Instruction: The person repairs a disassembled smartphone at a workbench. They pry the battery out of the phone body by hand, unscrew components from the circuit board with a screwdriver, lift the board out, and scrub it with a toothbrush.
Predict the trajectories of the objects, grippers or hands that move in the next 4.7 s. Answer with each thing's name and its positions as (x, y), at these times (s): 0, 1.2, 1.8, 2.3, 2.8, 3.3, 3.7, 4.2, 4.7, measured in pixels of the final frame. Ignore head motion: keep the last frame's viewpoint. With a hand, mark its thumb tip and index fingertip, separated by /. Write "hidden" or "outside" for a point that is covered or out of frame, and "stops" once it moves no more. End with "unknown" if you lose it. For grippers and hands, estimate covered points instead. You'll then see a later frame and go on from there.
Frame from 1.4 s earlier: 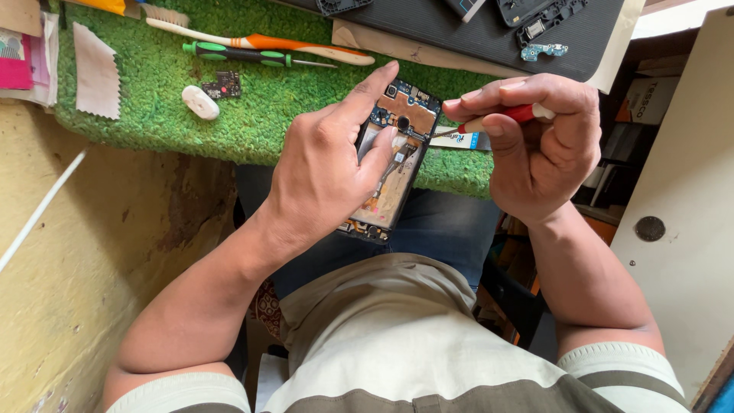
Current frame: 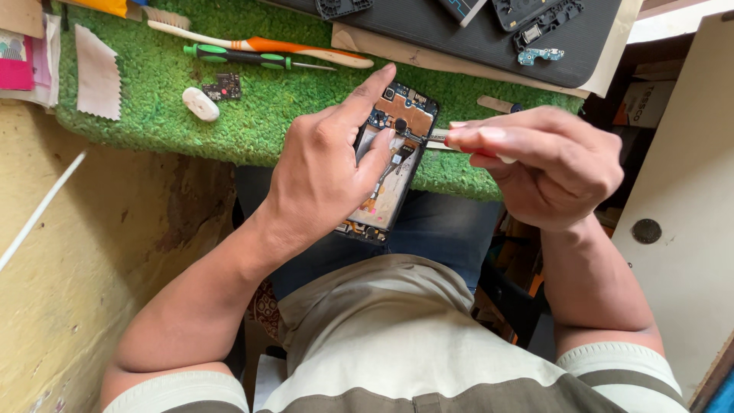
red and white screwdriver: (473, 143) (481, 134) (475, 130) (490, 117) (459, 141) (449, 143) (453, 142) (451, 148) (565, 41)
right hand: (473, 145)/(494, 115) (469, 138)/(499, 100) (469, 141)/(493, 103) (492, 118)/(519, 82) (447, 148)/(442, 132) (454, 147)/(439, 134) (460, 148)/(445, 130) (451, 146)/(437, 136) (553, 29)/(559, 30)

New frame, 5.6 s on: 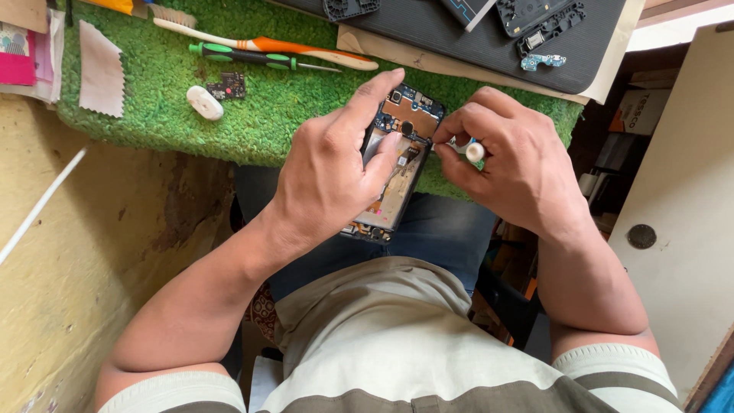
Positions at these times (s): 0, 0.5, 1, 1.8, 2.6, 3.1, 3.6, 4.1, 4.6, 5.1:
black smartphone body: (392, 164) (391, 142) (391, 132) (389, 132) (387, 132) stops
red and white screwdriver: (467, 149) (549, 126) (510, 112) (496, 121) (484, 132) (471, 143) (454, 153) (451, 154) (456, 153) (467, 142)
blue circuit board with copper shield: (411, 115) (415, 100) (416, 96) (411, 98) stops
left hand: (397, 136)/(394, 66) (394, 126)/(396, 73) (410, 171)/(409, 115) (405, 168)/(412, 124) (405, 168)/(409, 126) (404, 171)/(408, 128) (405, 171)/(409, 125) (403, 166)/(415, 116) (407, 151)/(395, 129) (410, 141)/(406, 128)
right hand: (445, 147)/(446, 134) (534, 118)/(517, 112) (480, 117)/(505, 106) (473, 127)/(490, 119) (462, 136)/(476, 121) (455, 150)/(461, 135) (459, 144)/(453, 140) (439, 155)/(450, 146) (447, 152)/(455, 144) (460, 144)/(469, 135)

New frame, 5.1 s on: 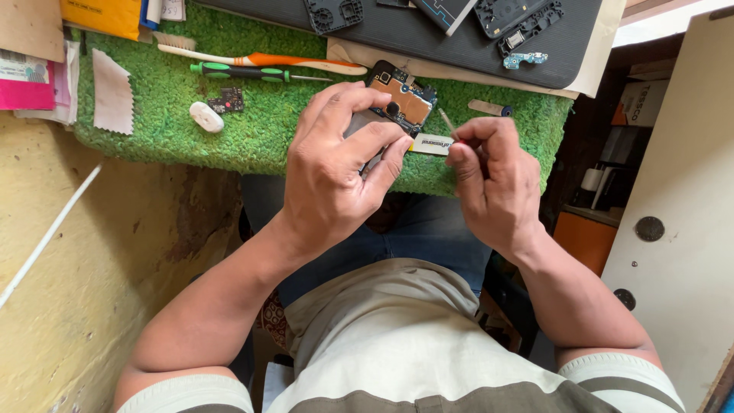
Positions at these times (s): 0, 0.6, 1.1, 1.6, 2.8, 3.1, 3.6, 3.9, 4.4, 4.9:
black smartphone body: (376, 138) (376, 142) (376, 142) (376, 142) (377, 144) (382, 140) (389, 128) stops
red and white screwdriver: (463, 142) (487, 136) (473, 124) (460, 94) (496, 84) (548, 80) (526, 132) (496, 148) (494, 169) (487, 208)
blue circuit board with copper shield: (401, 98) (376, 66) (399, 96) (395, 98) (423, 85) (456, 84) (439, 170) (430, 192) (421, 203) (418, 218)
left hand: (404, 144)/(399, 131) (319, 77)/(332, 80) (382, 130)/(378, 125) (382, 141)/(358, 134) (361, 116)/(352, 104) (367, 117)/(359, 95) (426, 196)/(414, 159) (423, 213)/(424, 197) (414, 227)/(430, 226) (400, 234)/(421, 239)
right hand: (456, 144)/(465, 136) (453, 140)/(473, 125) (435, 127)/(446, 97) (417, 104)/(426, 81) (450, 97)/(458, 66) (490, 101)/(500, 67) (476, 164)/(470, 117) (463, 181)/(445, 139) (459, 215)/(448, 159) (447, 265)/(455, 167)

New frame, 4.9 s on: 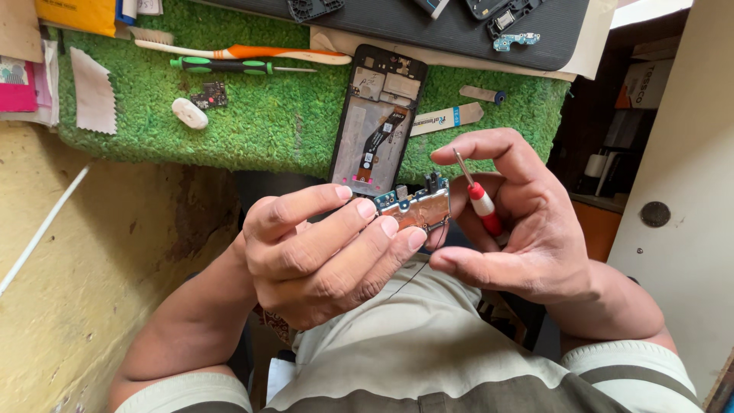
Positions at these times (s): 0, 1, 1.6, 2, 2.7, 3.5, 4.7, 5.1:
red and white screwdriver: (479, 198) (502, 163) (517, 107) (465, 107) (440, 133) stops
blue circuit board with copper shield: (408, 210) (401, 199) (392, 173) (393, 168) (392, 150) (404, 196) (411, 208) (411, 209)
small flat metal pry tool: (483, 94) (483, 94) (483, 94) (483, 94) (471, 148) (455, 225) (450, 231) (449, 232)
left hand: (392, 227)/(412, 232) (382, 218)/(407, 222) (381, 189)/(403, 192) (387, 188)/(404, 185) (385, 166)/(397, 165) (389, 224)/(410, 217) (395, 231)/(412, 229) (393, 231)/(413, 229)
right hand: (441, 258)/(448, 157) (462, 223)/(477, 134) (510, 116)/(511, 100) (501, 101)/(503, 93) (502, 123)/(514, 123) (470, 227)/(482, 216) (467, 239)/(481, 228) (470, 237)/(481, 230)

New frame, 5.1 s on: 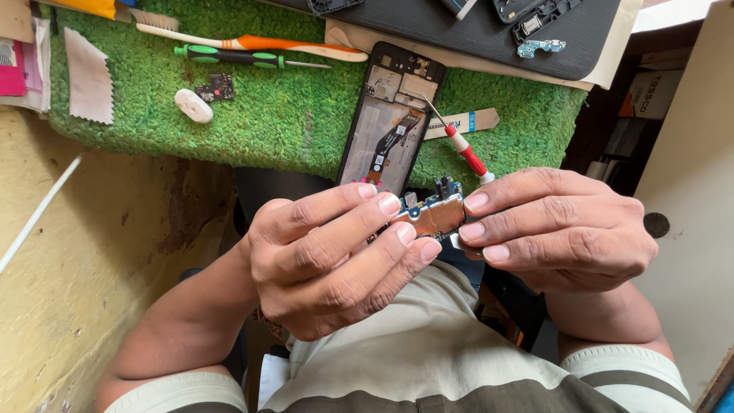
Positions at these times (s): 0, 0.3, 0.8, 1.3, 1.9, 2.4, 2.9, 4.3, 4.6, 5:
blue circuit board with copper shield: (423, 216) (424, 216) (427, 194) (432, 172) (394, 159) stops
small flat metal pry tool: (462, 242) (461, 242) (471, 187) (470, 136) (435, 140) (417, 138) (422, 141) stops
left hand: (404, 239)/(426, 238) (405, 239)/(426, 237) (412, 221)/(435, 218) (434, 224)/(432, 129) (411, 154)/(415, 138) stops
right hand: (481, 247)/(493, 241) (480, 250)/(492, 240) (485, 193)/(508, 186) (475, 149)/(494, 144) (447, 149)/(461, 134) (434, 153)/(431, 140) stops

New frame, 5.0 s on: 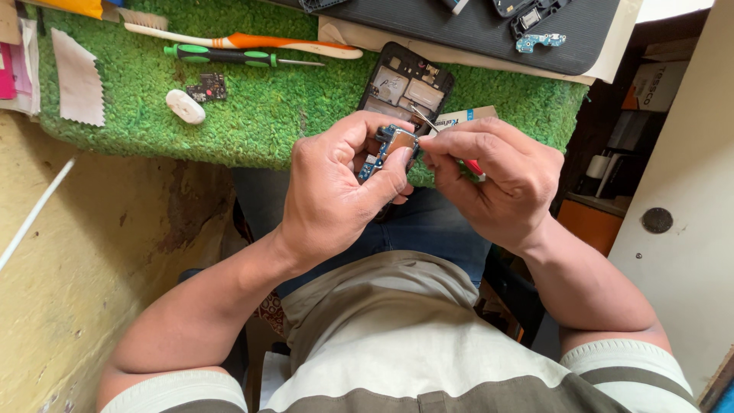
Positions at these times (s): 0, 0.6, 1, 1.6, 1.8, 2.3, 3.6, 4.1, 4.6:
small flat metal pry tool: (420, 141) (417, 147) (422, 151) (422, 155) (421, 155) (427, 153) (423, 166) stops
right hand: (431, 149)/(430, 139) (429, 152)/(429, 142) (429, 157)/(459, 156) (421, 164)/(456, 172) (422, 163)/(456, 173) (428, 160)/(465, 175) (426, 171)/(462, 187) stops

